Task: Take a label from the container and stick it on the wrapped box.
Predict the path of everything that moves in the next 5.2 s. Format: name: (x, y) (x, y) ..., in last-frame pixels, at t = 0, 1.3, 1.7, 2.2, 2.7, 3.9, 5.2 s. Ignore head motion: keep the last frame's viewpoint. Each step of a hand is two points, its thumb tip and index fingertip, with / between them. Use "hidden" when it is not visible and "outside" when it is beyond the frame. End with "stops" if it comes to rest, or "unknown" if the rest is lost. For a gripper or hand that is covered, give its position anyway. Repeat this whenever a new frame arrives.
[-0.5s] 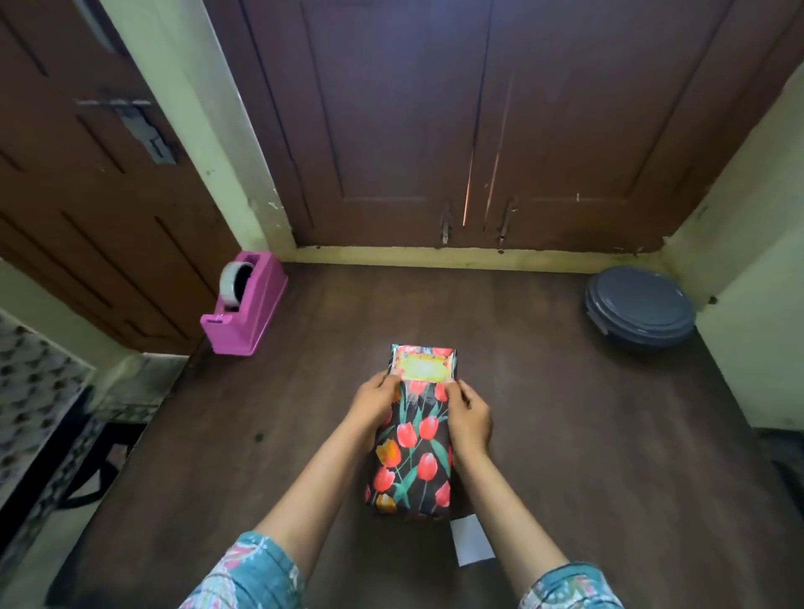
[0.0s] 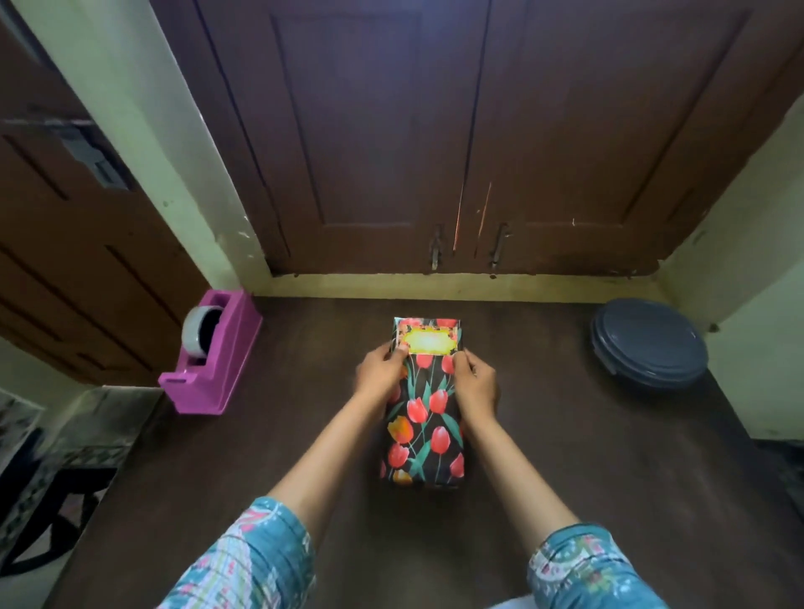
tulip-patterned wrapped box: (425, 402) (427, 353) (427, 353) (427, 353) (427, 353) hidden hidden
white label backing paper: (515, 604) (515, 604) (515, 604) outside outside outside (78, 412)
left hand: (403, 341)/(400, 341) (393, 415)/(393, 395) (472, 594)/(467, 568) outside/(492, 589) outside outside (68, 421)/(71, 417)
right hand: (456, 355)/(442, 366) (489, 461)/(493, 438) outside/(552, 569) outside outside/(486, 562) outside (104, 422)/(127, 407)

